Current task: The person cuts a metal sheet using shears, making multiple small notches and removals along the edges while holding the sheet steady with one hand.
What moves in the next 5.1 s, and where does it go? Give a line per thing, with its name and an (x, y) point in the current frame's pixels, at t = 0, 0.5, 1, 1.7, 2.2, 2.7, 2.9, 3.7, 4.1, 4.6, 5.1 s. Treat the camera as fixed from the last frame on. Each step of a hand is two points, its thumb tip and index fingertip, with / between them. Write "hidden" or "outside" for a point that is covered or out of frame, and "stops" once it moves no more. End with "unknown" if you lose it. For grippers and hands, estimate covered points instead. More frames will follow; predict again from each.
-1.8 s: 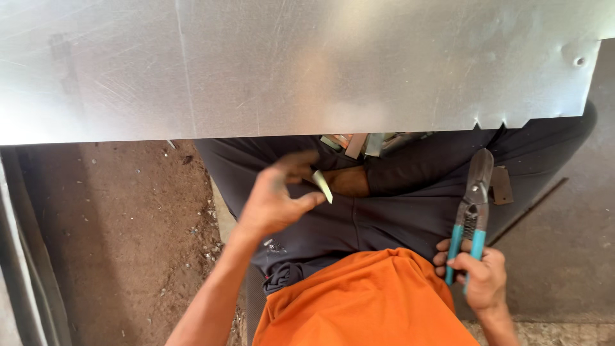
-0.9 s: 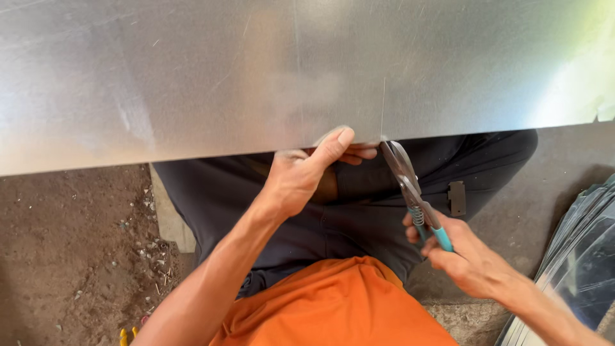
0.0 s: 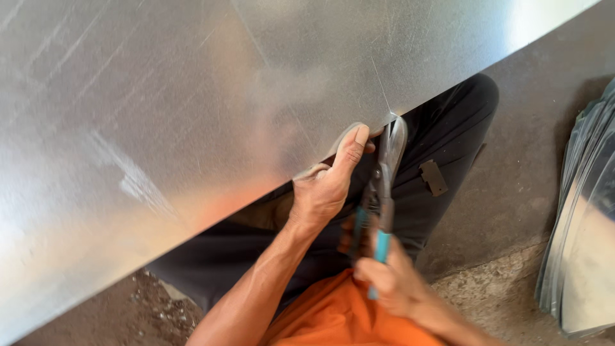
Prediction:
large metal sheet: (221, 96) (210, 90) (226, 88) (143, 141) (130, 193) (130, 201) (130, 195) (143, 162) (120, 156) (122, 163) (110, 171)
teal-handled metal shears: (382, 197) (412, 168) (437, 181) (413, 199) (297, 235) (274, 208) (296, 188) (325, 186) (345, 141) (379, 244) (380, 257)
small brown notched marking gauge: (433, 178) (433, 178) (433, 178) (433, 178) (433, 178) (433, 178) (433, 178) (433, 178) (433, 178) (433, 178) (388, 164)
left hand: (358, 144)/(360, 130) (374, 130)/(375, 117) (380, 96)/(385, 90) (118, 263)/(156, 252) (164, 249)/(174, 226) (173, 245)/(180, 227) (171, 246)/(180, 228) (306, 173)/(308, 149) (270, 148)/(278, 128) (289, 140)/(291, 126) (65, 327)/(43, 327)
right hand: (365, 266)/(352, 234) (413, 218)/(415, 211) (418, 228)/(410, 221) (401, 229)/(392, 221) (355, 266)/(317, 239) (322, 218)/(312, 206) (357, 195)/(357, 188) (328, 259)/(321, 240) (402, 182)/(402, 155) (403, 280)/(414, 251) (379, 189)/(392, 163)

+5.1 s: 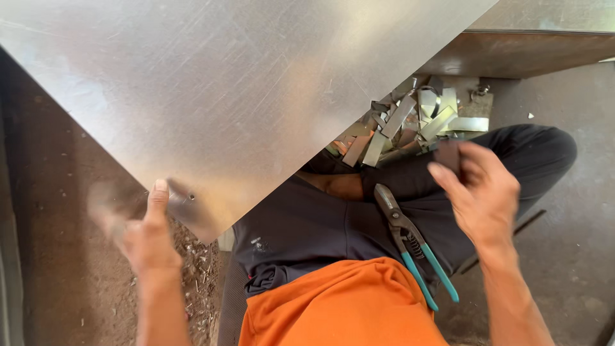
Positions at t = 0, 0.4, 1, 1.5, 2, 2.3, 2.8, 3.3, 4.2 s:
large metal sheet: (231, 82) (292, 76) (337, 51) (320, 57) (318, 43) (318, 57) (405, 66) (393, 62) (401, 75)
teal-handled metal shears: (411, 242) (411, 242) (411, 242) (411, 242) (411, 242) (411, 242) (411, 242) (411, 242) (482, 261)
small brown notched marking gauge: (448, 159) (478, 165) (428, 199) (449, 220) (468, 239) (479, 250) (532, 226) (518, 227) (465, 197)
left hand: (154, 185)/(137, 181) (283, 196)/(276, 206) (397, 158)/(388, 147) (390, 166)/(390, 162) (391, 161)/(387, 151) (353, 145)/(353, 151) (464, 169)/(450, 184) (449, 166)/(440, 166) (495, 195)/(477, 199)
right hand: (437, 169)/(455, 153) (482, 166)/(491, 150) (467, 190)/(454, 182) (507, 171)/(490, 167) (452, 206)/(437, 204) (478, 240)/(497, 232) (555, 230)/(566, 224) (544, 234)/(550, 228) (454, 306)/(444, 289)

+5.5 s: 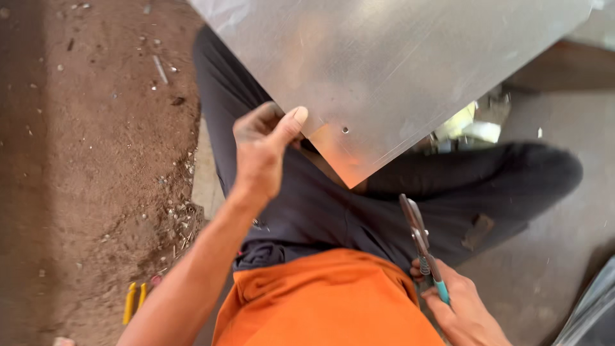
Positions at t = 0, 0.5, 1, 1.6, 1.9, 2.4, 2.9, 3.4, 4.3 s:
large metal sheet: (375, 58) (353, 36) (352, 36) (357, 25) (363, 19) (382, 38) (354, 20) (280, 21) (295, 30)
teal-handled metal shears: (425, 252) (377, 189) (378, 184) (382, 174) (391, 175) (451, 263) (432, 241) (369, 155) (389, 164)
rectangular metal offcut: hidden hidden hidden (335, 151) (305, 138) hidden hidden hidden hidden
left hand: (312, 115)/(305, 129) (319, 143)/(322, 155) (324, 148)/(325, 164) (338, 161)/(342, 172) (311, 161)/(310, 149) (332, 148)/(333, 143) (369, 152)/(368, 139) (236, 126)/(243, 112) (256, 109)/(261, 110)
right hand: (434, 295)/(421, 260) (394, 241)/(370, 200) (395, 232)/(386, 214) (399, 218)/(392, 207) (411, 222)/(414, 218) (438, 293)/(443, 293) (441, 280)/(435, 280) (388, 208)/(362, 183) (427, 203)/(406, 196)

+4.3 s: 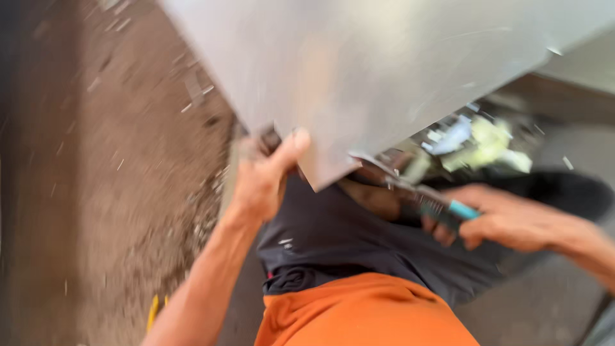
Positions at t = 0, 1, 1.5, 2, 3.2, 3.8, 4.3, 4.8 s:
large metal sheet: (356, 62) (550, 155) (504, 135) (459, 106) (442, 71) (473, 35) (462, 33) (584, 90)
teal-handled metal shears: (418, 190) (500, 284) (505, 272) (467, 232) (450, 271) stops
left hand: (308, 137)/(311, 136) (552, 252)/(545, 247) (529, 250)/(526, 248) (431, 198)/(430, 186) (466, 213)/(461, 204) (430, 249)/(419, 206) (361, 122)/(362, 122) (566, 329)/(560, 327)
right hand: (460, 236)/(435, 226) (472, 310)/(465, 285) (466, 294)/(461, 287) (475, 278)/(456, 252) (579, 344)/(591, 322) outside outside (389, 268)/(393, 275)

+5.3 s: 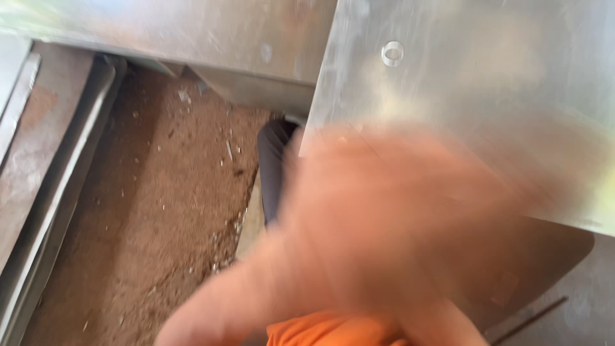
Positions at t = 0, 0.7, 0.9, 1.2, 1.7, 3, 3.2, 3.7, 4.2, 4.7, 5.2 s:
large metal sheet: (471, 86) outside outside (606, 114) (434, 93) (456, 106) (442, 97) (443, 106) (484, 129) (485, 122) (479, 121)
small brown notched marking gauge: (504, 287) (504, 287) (504, 287) hidden hidden (565, 201) (527, 277) (563, 295) (600, 313) (593, 290) (498, 248)
left hand: (429, 185)/(432, 157) outside outside (480, 111)/(465, 125) (323, 204)/(324, 212) (455, 227)/(508, 216) (448, 238)/(494, 222) (457, 246)/(511, 227) (461, 224)/(538, 221) (481, 217)/(542, 216) (481, 220)/(542, 215)
right hand: (341, 156)/(338, 152) (573, 340)/(549, 322) (571, 333)/(550, 318) (584, 335)/(565, 328) outside/(597, 338) (580, 217)/(571, 212) (555, 276)/(539, 273) (471, 332)/(471, 328) (592, 312)/(610, 309) (588, 275)/(598, 274) (525, 246)/(529, 248)

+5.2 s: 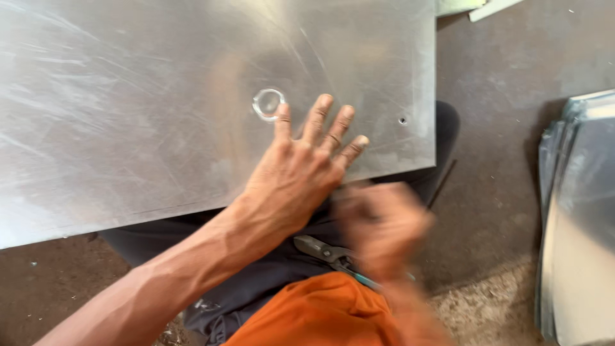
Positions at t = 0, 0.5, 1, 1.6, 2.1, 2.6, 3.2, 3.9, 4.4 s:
large metal sheet: (216, 101) (223, 106) (217, 102) (199, 109) (195, 135) (199, 137) (91, 241) (52, 281) (146, 181)
teal-handled metal shears: (344, 261) (344, 261) (344, 261) (344, 261) (368, 252) (408, 259) (340, 244) (292, 252) (350, 214)
small brown notched marking gauge: (348, 197) (450, 183) (435, 196) (439, 176) (405, 189) stops
left hand: (322, 172)/(369, 134) (316, 173)/(364, 135) (315, 180)/(367, 139) (301, 177)/(360, 137) outside/(426, 292) (322, 152)/(319, 166) (233, 274)/(237, 258) (207, 289)/(210, 268) (246, 236)/(251, 225)
right hand: (364, 188)/(369, 185) (478, 183)/(452, 167) (420, 187)/(429, 177) (448, 173)/(452, 169) (406, 298)/(411, 253) (406, 286)/(405, 274) (396, 269)/(354, 238) (342, 269)/(335, 261) (386, 255)/(363, 247)

